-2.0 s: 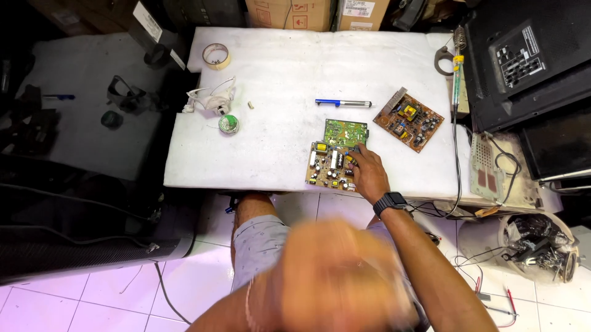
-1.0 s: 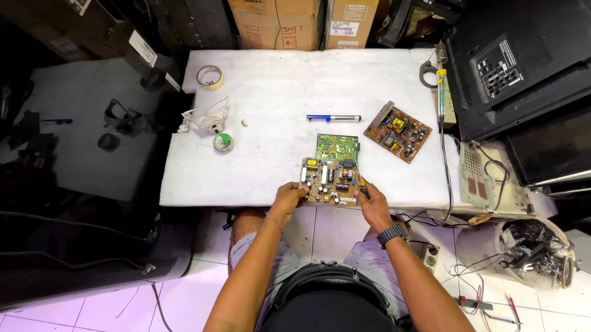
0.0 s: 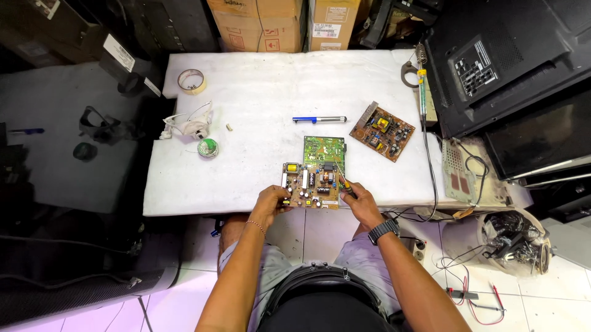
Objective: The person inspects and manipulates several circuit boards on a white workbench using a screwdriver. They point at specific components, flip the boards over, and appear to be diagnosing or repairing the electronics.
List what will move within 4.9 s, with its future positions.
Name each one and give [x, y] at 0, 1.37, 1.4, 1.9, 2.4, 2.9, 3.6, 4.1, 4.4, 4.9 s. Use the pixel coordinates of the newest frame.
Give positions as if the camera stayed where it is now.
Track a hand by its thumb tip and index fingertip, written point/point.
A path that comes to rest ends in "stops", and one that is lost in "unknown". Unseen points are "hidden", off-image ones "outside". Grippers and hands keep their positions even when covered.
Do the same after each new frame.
yellow and black screwdriver: [347, 185] [353, 185] [354, 184] [354, 186] [355, 186] [354, 186] [354, 194] [351, 193] [351, 192] [367, 196]
left hand: [290, 195]/[286, 192] [291, 189]/[293, 190] [291, 189]/[293, 190] [291, 192]/[292, 194] [292, 190]/[295, 187] [293, 189]/[295, 182] [293, 190]/[293, 190] [295, 186]/[295, 187] [291, 182]/[295, 183] [296, 193]/[299, 185]
right hand: [340, 195]/[340, 177] [347, 191]/[345, 176] [347, 190]/[345, 176] [347, 191]/[346, 176] [348, 192]/[346, 177] [349, 193]/[347, 178] [348, 198]/[347, 187] [345, 199]/[345, 199] [345, 199]/[344, 198] [355, 201]/[353, 198]

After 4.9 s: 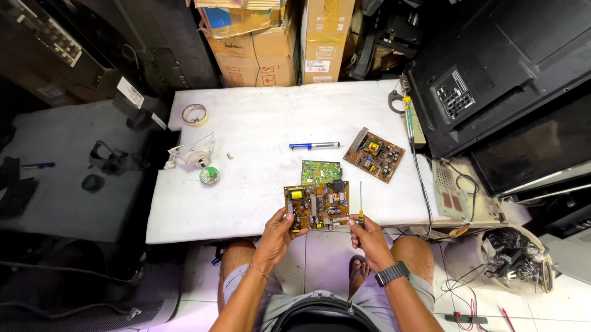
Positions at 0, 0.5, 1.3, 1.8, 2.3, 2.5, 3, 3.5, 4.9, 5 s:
brown power supply board with white heatsinks: [317, 206] [328, 211] [326, 193] [320, 191] [318, 192] [318, 192] [320, 193] [326, 200] [313, 191] [312, 190]
yellow and black screwdriver: [361, 215] [371, 198] [370, 205] [363, 207] [366, 209] [366, 209] [368, 210] [372, 209] [361, 210] [361, 211]
left hand: [292, 214]/[296, 207] [317, 243]/[321, 229] [308, 224]/[311, 214] [304, 217]/[299, 198] [295, 209]/[293, 191] [293, 207]/[290, 189] [294, 208]/[290, 188] [298, 218]/[293, 194] [284, 208]/[284, 198] [283, 208]/[284, 193]
right hand: [350, 221]/[348, 218] [361, 200]/[349, 196] [359, 203]/[359, 204] [351, 207]/[352, 206] [348, 215]/[350, 209] [348, 216]/[350, 209] [349, 218]/[352, 211] [360, 209]/[358, 210] [346, 220]/[349, 215] [347, 219]/[348, 212]

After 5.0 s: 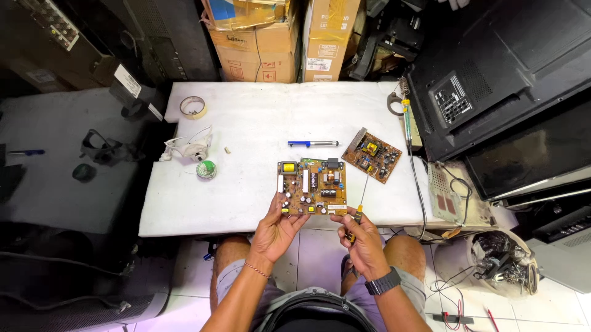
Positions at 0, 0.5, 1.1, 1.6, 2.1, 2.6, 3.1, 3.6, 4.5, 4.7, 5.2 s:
yellow and black screwdriver: [359, 210] [359, 210] [343, 208] [325, 216] [324, 210] [327, 211] [335, 208] [326, 209] [344, 218] [339, 215] [328, 216]
right hand: [345, 218]/[347, 211] [345, 216]/[346, 209] [351, 228]/[349, 213] [334, 228]/[329, 224] [330, 223]/[324, 215] [333, 223]/[329, 216] [341, 220]/[338, 213] [332, 221]/[330, 212] [353, 227]/[350, 220] [347, 228]/[345, 222] [333, 230]/[331, 221]

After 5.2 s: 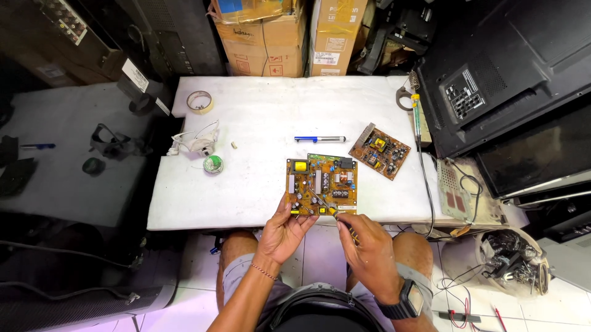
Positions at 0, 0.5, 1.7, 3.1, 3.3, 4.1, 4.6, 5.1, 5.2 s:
brown power supply board with white heatsinks: [321, 187] [322, 186] [322, 188] [327, 194] [325, 193] [331, 198] [331, 204] [328, 200] [325, 200]
yellow and black screwdriver: [334, 212] [339, 212] [341, 218] [346, 217] [351, 222] [345, 216] [355, 218] [375, 221] [379, 219]
left hand: [292, 205]/[294, 188] [293, 205]/[295, 186] [294, 206]/[293, 189] [293, 207]/[298, 189] [295, 207]/[299, 189] [301, 211]/[305, 194] [302, 215]/[306, 198] [295, 212]/[298, 196] [292, 212]/[298, 195]
right hand: [340, 226]/[338, 217] [347, 224]/[345, 215] [348, 231]/[346, 224] [359, 225]/[354, 219] [360, 231]/[357, 225] [351, 227]/[349, 220] [364, 225]/[361, 221] [383, 233]/[382, 227] [387, 231]/[385, 226]

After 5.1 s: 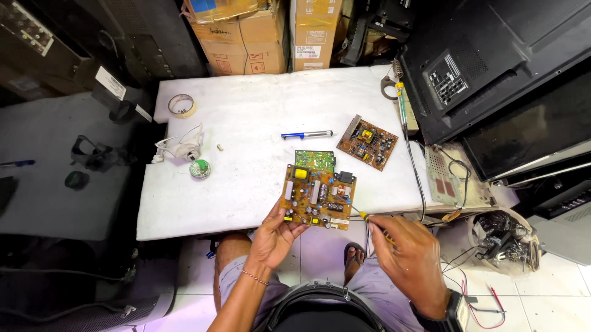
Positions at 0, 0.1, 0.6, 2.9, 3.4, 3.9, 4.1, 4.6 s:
brown power supply board with white heatsinks: [318, 196] [315, 197] [306, 194] [292, 184] [288, 182] [291, 192] [296, 193] [308, 202]
yellow and black screwdriver: [364, 216] [368, 213] [368, 217] hidden hidden hidden [371, 224] [347, 214]
left hand: [286, 211]/[288, 194] [283, 211]/[287, 194] [274, 213]/[275, 199] [276, 204]/[271, 184] [276, 209]/[282, 193] [264, 211]/[263, 204] [266, 212]/[264, 204] [274, 215]/[276, 204]

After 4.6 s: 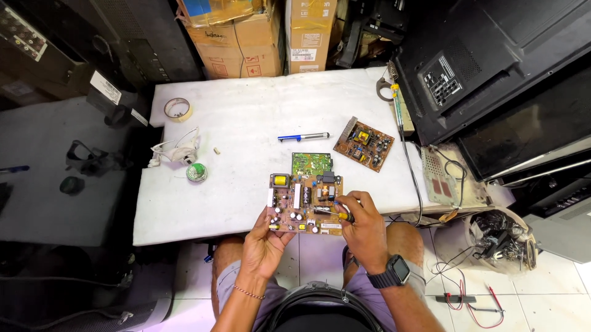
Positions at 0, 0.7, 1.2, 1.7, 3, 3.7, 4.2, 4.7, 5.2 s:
brown power supply board with white heatsinks: [305, 204] [312, 207] [298, 196] [302, 200] [331, 175] [355, 193] [359, 197] [335, 177] [326, 174]
circuit board with light green underside: [312, 165] [312, 165] [312, 165] [312, 165] [312, 165] [305, 179] [299, 177] [251, 171] [269, 183]
yellow and black screwdriver: [344, 216] [347, 222] [370, 214] [362, 230] [369, 205] [384, 227] [389, 231] [370, 203] [355, 231]
left hand: [271, 218]/[273, 207] [277, 221]/[279, 207] [265, 215]/[262, 205] [270, 217]/[269, 210] [278, 231]/[281, 225] [304, 201]/[295, 200] [287, 188]/[286, 187] [260, 194]/[256, 185] [281, 208]/[283, 198]
right hand: [346, 215]/[337, 199] [357, 228]/[338, 204] [354, 215]/[355, 204] [338, 229]/[334, 219] [349, 201]/[354, 198] [366, 217]/[372, 218] [369, 224]/[376, 223] [352, 198]/[357, 195] [344, 236]/[336, 230]

